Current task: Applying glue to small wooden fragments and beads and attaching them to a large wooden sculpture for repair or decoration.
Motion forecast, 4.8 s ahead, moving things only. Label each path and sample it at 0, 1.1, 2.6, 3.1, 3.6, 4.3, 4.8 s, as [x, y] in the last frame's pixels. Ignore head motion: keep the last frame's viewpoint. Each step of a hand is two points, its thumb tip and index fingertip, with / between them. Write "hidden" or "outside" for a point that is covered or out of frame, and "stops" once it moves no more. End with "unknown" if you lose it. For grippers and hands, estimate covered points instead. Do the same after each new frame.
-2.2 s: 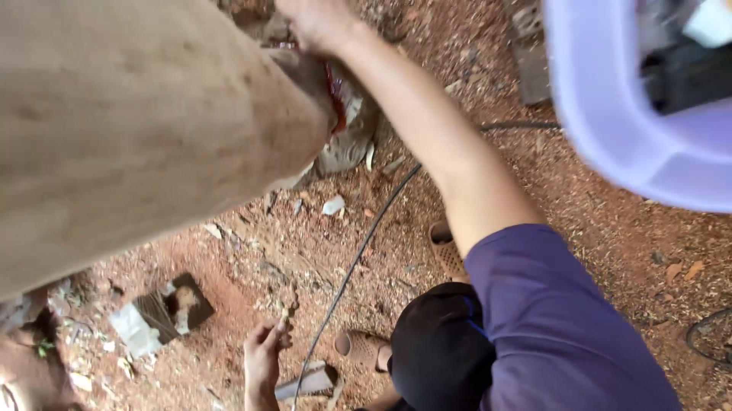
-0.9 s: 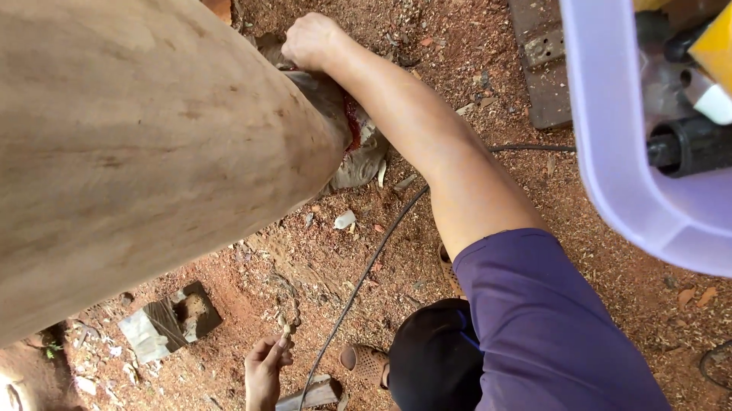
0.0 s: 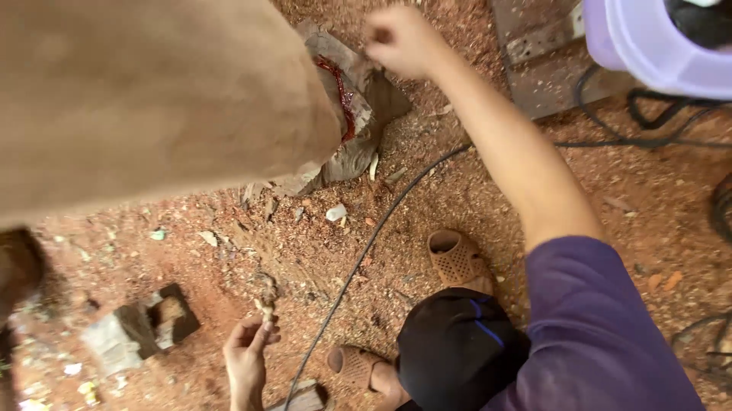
carved wooden bead strand with tassel: [267, 297] [267, 360] [271, 368] [271, 367] [274, 364] [282, 369] [280, 367]
thin wooden glue applicator stick: hidden [323, 355] [321, 366] [325, 365] [342, 358] [311, 354] [311, 353]
left hand: [269, 328]/[268, 321] [272, 368]/[263, 374] [272, 379]/[272, 383] [272, 378]/[271, 383] [278, 377]/[272, 381] [297, 393]/[278, 397] [295, 391]/[275, 394]
right hand: [372, 47]/[375, 50] [334, 358]/[319, 355] [334, 362]/[317, 373] [339, 364]/[322, 375] [354, 360]/[341, 366] [324, 363]/[315, 362] [328, 360]/[314, 365]

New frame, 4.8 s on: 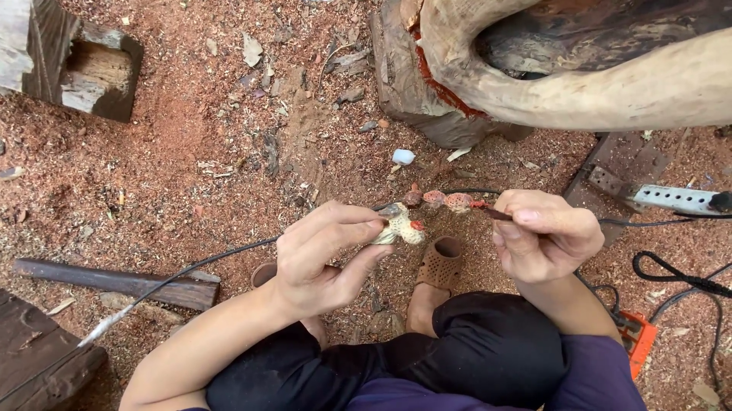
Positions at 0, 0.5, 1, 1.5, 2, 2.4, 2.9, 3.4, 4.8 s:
carved wooden bead strand with tassel: [412, 212] [409, 212] [340, 189] [310, 195] [201, 126] [187, 36] [196, 101] [147, 105] [162, 123]
thin wooden glue applicator stick: [494, 212] [489, 215] [508, 157] [483, 176] [485, 129] [486, 94] hidden hidden hidden
left hand: [390, 248]/[378, 237] [389, 249]/[377, 237] [332, 234]/[316, 219] [306, 236]/[287, 218] [207, 157]/[200, 148] [185, 66]/[169, 81] [203, 130]/[190, 142] [145, 140]/[132, 146] [163, 163]/[147, 171]
right hand: [505, 226]/[522, 219] [509, 230]/[523, 219] [516, 168]/[518, 163] [477, 175]/[478, 172] [521, 165]/[523, 161] [499, 101]/[496, 102] [463, 37]/[460, 42] [451, 45]/[449, 55] [474, 60]/[467, 50]

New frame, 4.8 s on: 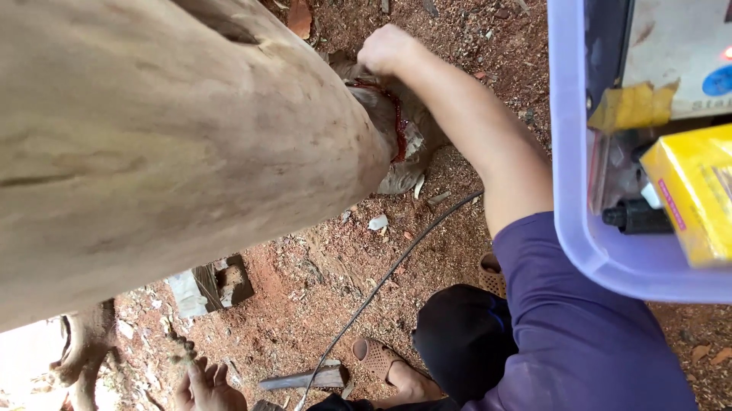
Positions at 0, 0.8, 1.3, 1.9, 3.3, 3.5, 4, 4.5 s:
carved wooden bead strand with tassel: [183, 347] [266, 368] [206, 392] [197, 394] [181, 397] [183, 394] [176, 405] [185, 400]
thin wooden glue applicator stick: hidden [374, 309] [252, 397] [257, 389] [235, 405] [230, 401] [226, 402] [229, 390]
left hand: [187, 369]/[191, 371] [266, 377]/[241, 383] outside outside outside outside outside outside
right hand: [379, 72]/[369, 70] [395, 300]/[373, 312] [267, 398]/[248, 410] [271, 381]/[248, 408] [254, 410]/outside [247, 410]/outside [238, 409]/outside [242, 396]/[228, 405]

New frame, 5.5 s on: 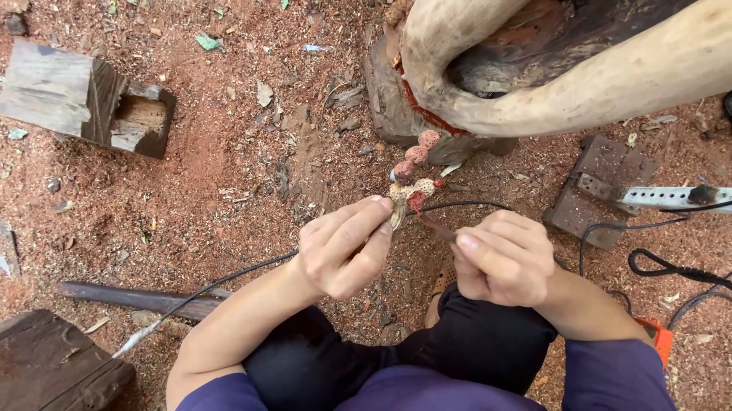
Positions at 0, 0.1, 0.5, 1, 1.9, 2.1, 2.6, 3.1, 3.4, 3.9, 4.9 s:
carved wooden bead strand with tassel: [407, 180] [417, 187] [390, 171] [334, 166] hidden hidden hidden hidden hidden hidden hidden
thin wooden glue applicator stick: [438, 227] [442, 218] [595, 210] hidden hidden hidden hidden hidden hidden hidden hidden
left hand: [390, 227]/[393, 232] [395, 227]/[397, 236] [378, 201]/[364, 202] [331, 198]/[302, 193] unknown
right hand: [458, 240]/[454, 234] [458, 228]/[455, 224] [588, 215]/[597, 210] [479, 154]/[478, 154] unknown

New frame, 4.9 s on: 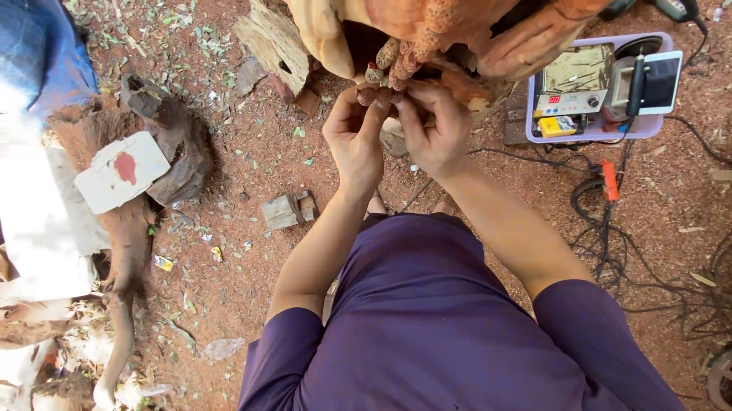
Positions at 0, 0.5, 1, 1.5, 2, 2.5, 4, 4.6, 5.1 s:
carved wooden bead strand with tassel: [376, 87] [371, 87] [361, 105] [342, 123] [376, 123] [389, 83] [393, 72] [403, 66] [375, 89]
left hand: [382, 101]/[378, 93] [373, 101]/[373, 91] [360, 121]/[344, 107] [343, 131]/[318, 119] [379, 134]/[366, 115] [400, 105]/[375, 89] [379, 81]/[348, 69] [393, 81]/[360, 67] [384, 103]/[361, 85]
right hand: [402, 96]/[406, 90] [427, 113]/[424, 104] [547, 94]/[579, 64] [517, 117]/[550, 53] [553, 92]/[598, 38] [556, 81]/[626, 0] [560, 66]/outside [561, 63]/[562, 14] [513, 80]/[561, 23]

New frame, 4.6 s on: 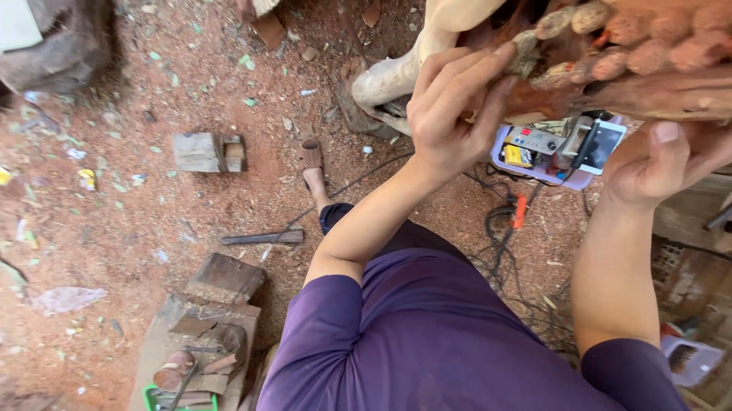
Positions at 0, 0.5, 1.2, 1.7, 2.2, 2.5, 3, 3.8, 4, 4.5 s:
carved wooden bead strand with tassel: [549, 74] [477, 79] [473, 74] [500, 101] [487, 104] [475, 95] [469, 105] [473, 105] stops
left hand: [513, 82]/[505, 54] [477, 99]/[467, 69] [471, 91]/[458, 69] [470, 94]/[465, 71] [435, 80]/[435, 70] [434, 78]/[428, 58] [422, 87]/[425, 74] stops
right hand: [662, 132]/[722, 94] [609, 128]/[688, 97] [481, 127]/[498, 115] [497, 123]/[523, 120] [477, 126]/[497, 135] [490, 140]/[524, 132] [483, 146]/[513, 131] [488, 145]/[507, 121] [490, 148]/[505, 125] [490, 154]/[510, 137]

